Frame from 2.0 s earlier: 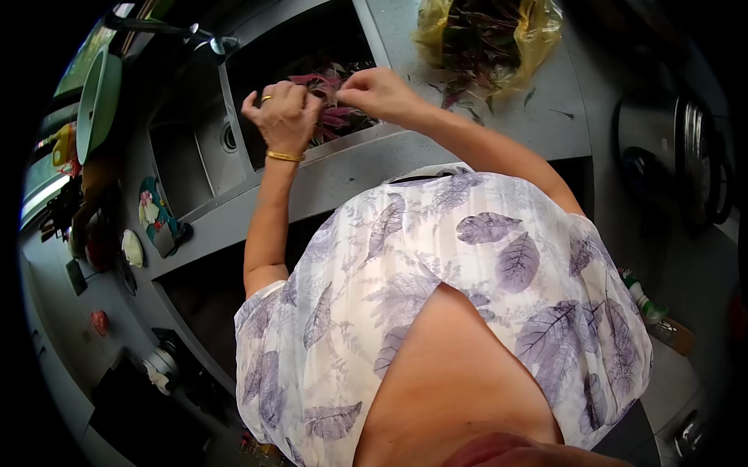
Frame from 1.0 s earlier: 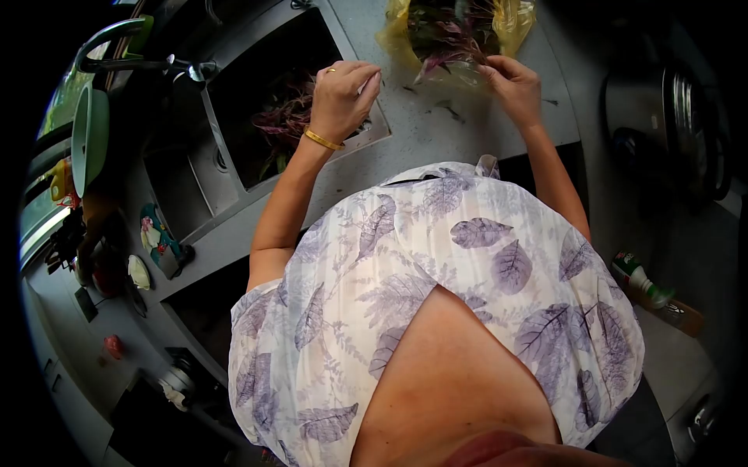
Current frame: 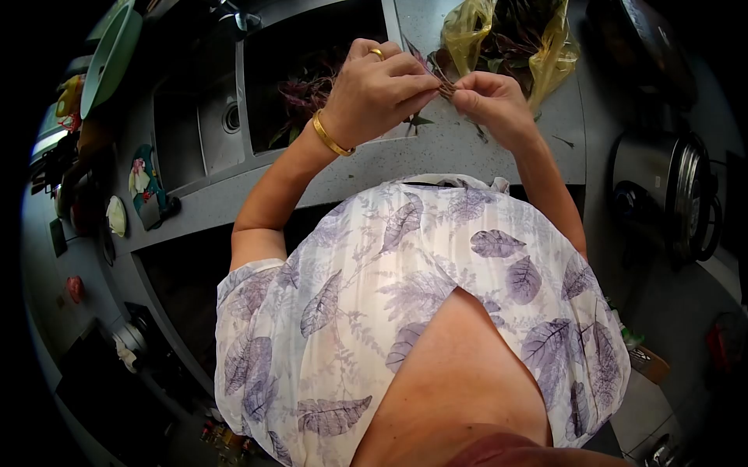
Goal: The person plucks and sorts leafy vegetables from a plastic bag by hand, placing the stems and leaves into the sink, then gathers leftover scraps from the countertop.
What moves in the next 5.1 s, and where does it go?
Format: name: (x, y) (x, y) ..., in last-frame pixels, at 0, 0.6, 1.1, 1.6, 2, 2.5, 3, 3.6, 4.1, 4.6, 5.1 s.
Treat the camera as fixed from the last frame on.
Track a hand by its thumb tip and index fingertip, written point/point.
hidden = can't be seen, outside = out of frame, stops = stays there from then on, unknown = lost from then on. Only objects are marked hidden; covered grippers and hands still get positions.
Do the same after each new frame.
yellow plastic bag: (512, 47) (512, 47) (512, 47) (512, 47) (514, 58) (509, 46) (517, 51) (517, 51) (517, 51) (517, 51) (463, 50)
purple leafy sprig: (432, 79) (418, 94) (384, 85) (336, 84) hidden hidden hidden hidden hidden hidden hidden
purple and green leafy sprig: hidden hidden hidden hidden hidden (519, 71) (540, 79) (451, 72) (342, 89) hidden hidden
small stem scrap: (565, 141) (565, 141) (565, 141) (565, 141) (565, 141) (565, 141) (565, 141) (565, 141) (565, 141) (526, 109) hidden
left hand: (431, 96)/(436, 83) (415, 96)/(414, 90) (282, 54)/(297, 49) (303, 47)/(300, 37) (470, 57)/(477, 47) (501, 69)/(499, 70) (528, 78)/(527, 70) (444, 56)/(448, 57) (288, 65)/(276, 60) (393, 75)/(381, 68) (453, 110)/(451, 104)
right hand: (454, 95)/(452, 96) (440, 77)/(435, 85) (440, 80)/(429, 80) (364, 93)/(355, 64) (524, 90)/(518, 87) (525, 98)/(529, 91) (552, 93)/(554, 92) (476, 48)/(474, 46) (392, 97)/(384, 74) (531, 111)/(534, 102) (479, 117)/(481, 117)

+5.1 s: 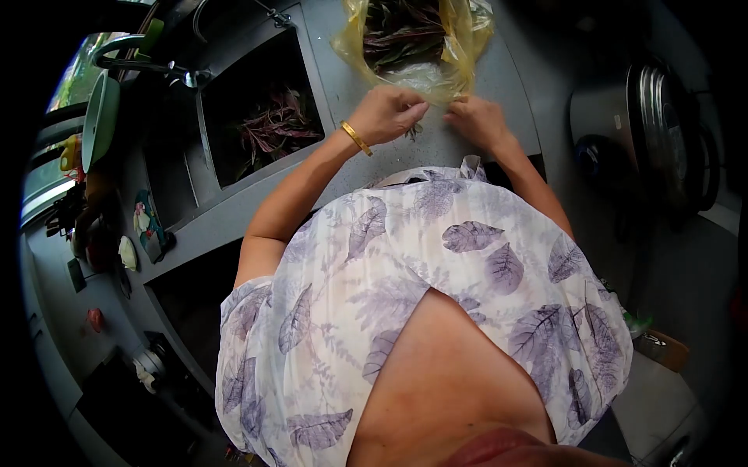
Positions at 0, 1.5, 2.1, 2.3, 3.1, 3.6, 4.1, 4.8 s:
yellow plastic bag: (415, 47) (470, 42) stops
bunch of purple leafy greens: (404, 35) (414, 61) (462, 45) stops
long-leaved purple sprig: hidden (429, 62) (432, 48) (429, 39) (351, 83) (344, 105) (279, 114) hidden
left hand: (423, 107)/(421, 101) (403, 134)/(410, 75) (396, 132)/(398, 118) (384, 103)/(386, 88) (362, 88)/(360, 77) (350, 100)/(346, 95) (248, 84)/(243, 79) (357, 63)/(357, 58)
right hand: (454, 109)/(456, 108) (447, 103)/(454, 81) (493, 40)/(488, 49) (486, 37)/(483, 49) (390, 45)/(393, 61) (369, 68)/(373, 82) (327, 90)/(321, 73) (476, 124)/(480, 126)

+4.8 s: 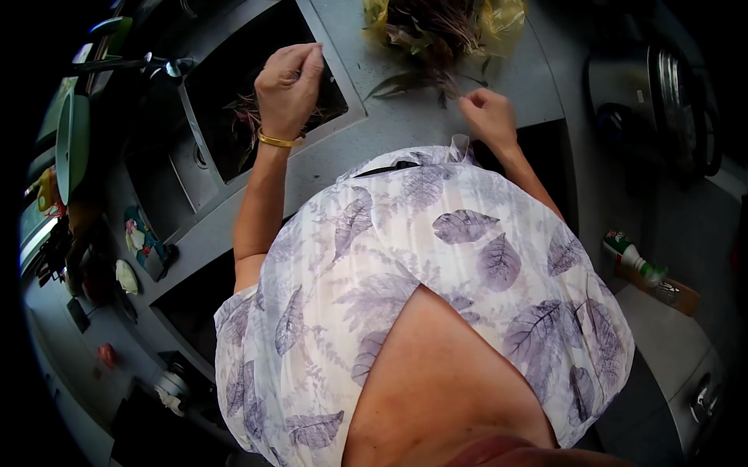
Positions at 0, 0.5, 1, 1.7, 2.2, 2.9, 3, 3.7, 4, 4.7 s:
purple and green leafy sprig: (415, 82) (411, 55) (351, 69) (279, 63) hidden hidden hidden hidden hidden hidden
purple leafy sprig: hidden hidden hidden hidden (450, 34) (422, 27) (410, 30) (362, 83) (329, 95) (282, 101)
left hand: (320, 53)/(319, 47) (405, 84)/(419, 75) (370, 100)/(377, 94) (268, 85)/(262, 85) (255, 77)/(252, 65) (394, 56)/(396, 46) (391, 57)/(393, 45) (357, 89)/(352, 83) (315, 86)/(309, 88) (219, 80)/(217, 78)
right hand: (459, 100)/(463, 101) (437, 82)/(438, 89) (399, 96)/(398, 97) (316, 88)/(330, 80) (465, 61)/(477, 47) (473, 29)/(466, 36) (458, 29)/(452, 37) (379, 51)/(377, 60) (332, 70)/(333, 78) (435, 60)/(438, 48)

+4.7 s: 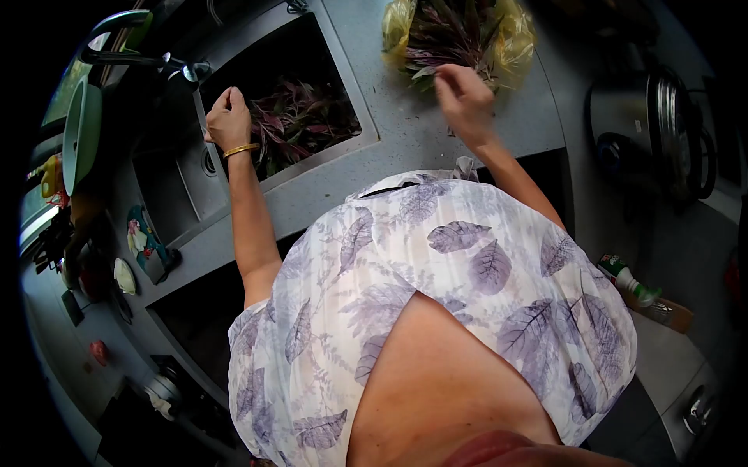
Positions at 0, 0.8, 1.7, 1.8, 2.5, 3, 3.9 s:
purple and green leafy sprig: hidden (521, 17) (353, 71) (343, 66) (352, 95) (302, 101) hidden
left hand: (234, 89)/(231, 87) (312, 54)/(309, 47) (362, 84)/(354, 75) (358, 85)/(350, 76) (349, 96)/(342, 87) (259, 89)/(259, 89) (283, 71)/(277, 63)
right hand: (437, 81)/(441, 70) (547, 38)/(542, 41) (401, 54)/(400, 65) (395, 58)/(396, 70) (374, 75)/(379, 86) (363, 72)/(364, 79) (497, 65)/(489, 50)

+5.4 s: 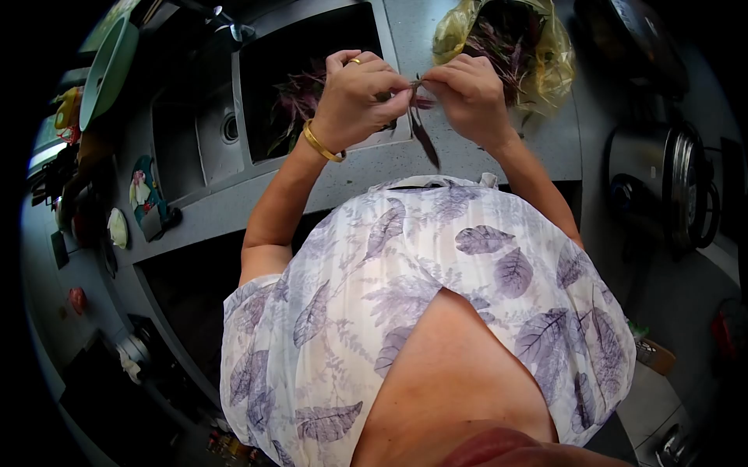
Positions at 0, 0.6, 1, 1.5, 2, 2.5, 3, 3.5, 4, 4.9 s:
purple leafy sprig: (416, 103) (383, 107) (336, 87) hidden hidden hidden hidden hidden hidden hidden
purple leafy sprig: hidden hidden hidden (505, 73) (497, 79) (449, 96) (415, 120) (372, 114) (275, 102) hidden
left hand: (406, 95)/(402, 91) (367, 86)/(370, 87) (287, 65)/(285, 63) (341, 42)/(334, 45) (460, 73)/(465, 62) (451, 81)/(447, 74) (397, 88)/(390, 91) (339, 74)/(335, 81) (233, 92)/(231, 81) (300, 100)/(282, 86)
right hand: (428, 82)/(429, 79) (391, 86)/(391, 82) (371, 91)/(371, 62) (521, 88)/(527, 88) (552, 62)/(542, 65) (488, 54)/(478, 61) (442, 59)/(431, 67) (410, 49)/(404, 61) (323, 80)/(307, 55) (511, 85)/(516, 69)

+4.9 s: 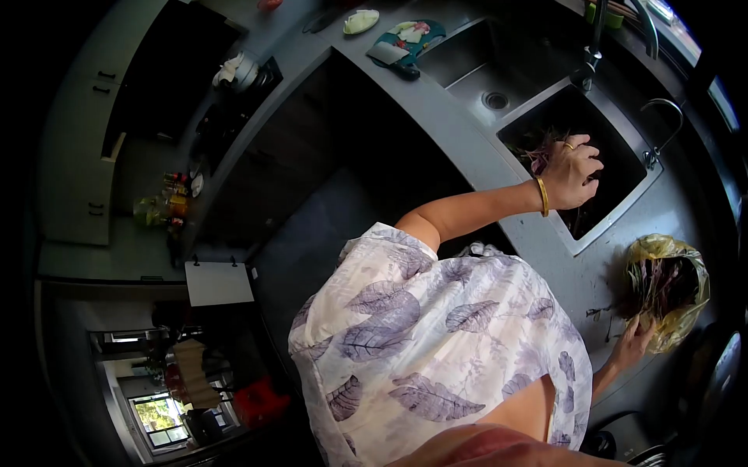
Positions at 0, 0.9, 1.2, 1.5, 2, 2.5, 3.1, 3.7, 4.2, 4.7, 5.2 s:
large purple and green leafy sprig: hidden (624, 269) (628, 268) (660, 270) (648, 269) (622, 280) (611, 279) (607, 275) (610, 264) (608, 261) (599, 253)
left hand: (595, 185)/(599, 167) (590, 234)/(584, 229) (603, 245)/(597, 238) (607, 230)/(602, 224) (650, 254)/(658, 252) (630, 275)/(636, 275) (625, 263)/(621, 274) (622, 264)/(617, 267) (629, 252)/(624, 255) (628, 259)/(619, 265) (615, 253)/(611, 258)
right hand: (639, 318)/(650, 316) (615, 304)/(614, 312) (611, 288)/(614, 301) (658, 308)/(658, 309) (652, 302)/(658, 299) (639, 287)/(643, 286) (630, 281)/(634, 281) (625, 283)/(627, 281) (640, 281)/(638, 277) (634, 273)/(632, 269) (627, 265)/(627, 262)

